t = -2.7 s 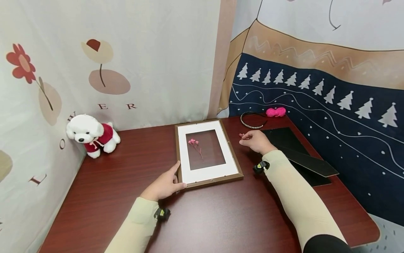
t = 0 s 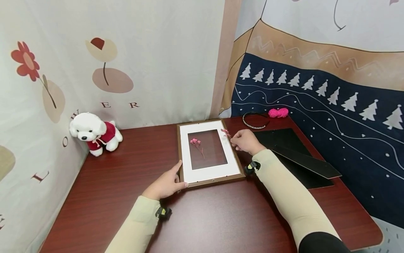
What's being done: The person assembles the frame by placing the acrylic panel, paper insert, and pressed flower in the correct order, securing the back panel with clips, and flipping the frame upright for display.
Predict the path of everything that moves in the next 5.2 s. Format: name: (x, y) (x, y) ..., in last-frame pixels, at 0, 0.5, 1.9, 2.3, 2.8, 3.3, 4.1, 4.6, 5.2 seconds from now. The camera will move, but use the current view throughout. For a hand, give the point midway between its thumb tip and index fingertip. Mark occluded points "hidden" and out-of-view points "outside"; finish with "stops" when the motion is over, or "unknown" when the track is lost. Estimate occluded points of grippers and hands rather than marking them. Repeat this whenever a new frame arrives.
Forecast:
pink pressed flower sprig: (227, 134) (215, 139) (205, 144) (210, 142) stops
right hand: (227, 142) (215, 145) (204, 152) (204, 153) (209, 148) (243, 144) (302, 152) (306, 164) (307, 167)

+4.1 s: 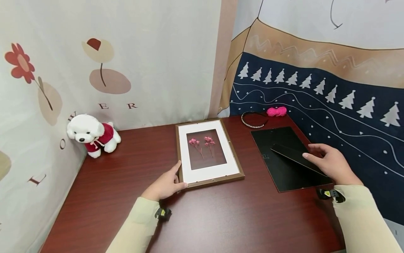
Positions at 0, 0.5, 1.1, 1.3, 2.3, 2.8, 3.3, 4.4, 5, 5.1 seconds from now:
black back panel with stand: (289, 157) (289, 157) (290, 158) (289, 159) (286, 155) (276, 149) (247, 147) (206, 147) stops
right hand: (301, 151) (305, 162) (306, 165) (306, 165) (305, 163) (295, 158) (267, 153) (219, 152) (216, 154) (216, 154)

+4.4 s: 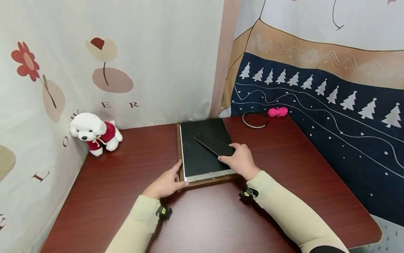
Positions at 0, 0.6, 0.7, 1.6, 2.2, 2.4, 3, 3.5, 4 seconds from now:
right hand: (220, 152) (217, 153) (217, 154) (218, 154) (217, 154) (217, 155) (217, 154) (222, 151) (231, 150)

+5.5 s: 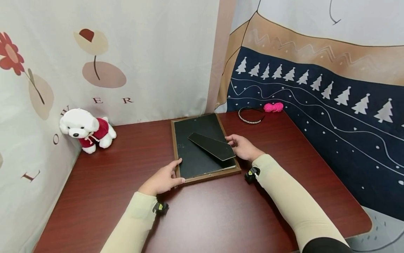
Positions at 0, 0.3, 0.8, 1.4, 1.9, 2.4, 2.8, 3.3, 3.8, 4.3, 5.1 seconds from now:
right hand: (221, 144) (220, 145) (222, 145) (218, 145) (219, 148) (217, 154) (218, 155) (217, 155) (217, 155) (218, 155) (222, 156)

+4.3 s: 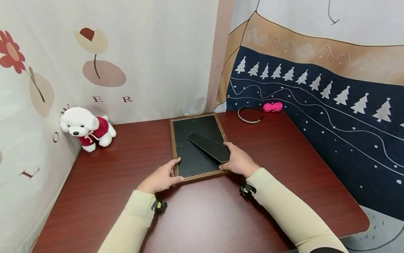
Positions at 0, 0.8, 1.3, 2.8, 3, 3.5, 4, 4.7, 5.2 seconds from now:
right hand: (217, 155) (221, 155) (222, 156) (222, 156) (222, 156) (221, 156) (223, 156) (225, 159) (223, 161)

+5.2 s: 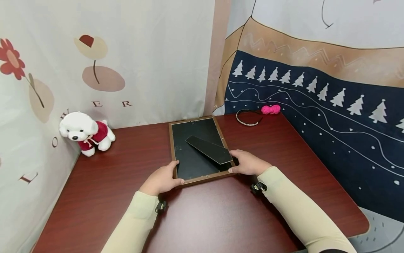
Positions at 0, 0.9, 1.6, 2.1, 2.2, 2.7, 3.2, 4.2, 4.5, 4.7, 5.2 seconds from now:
black back panel with stand: (201, 148) (200, 150) (205, 157) stops
wooden picture frame: (201, 149) (200, 151) (205, 157) stops
left hand: (175, 172) (175, 174) (176, 180) (176, 181) (176, 181) (176, 181) (177, 180) (171, 148) (171, 146) stops
right hand: (222, 163) (224, 162) (224, 154) (218, 139) (218, 139) (216, 138) stops

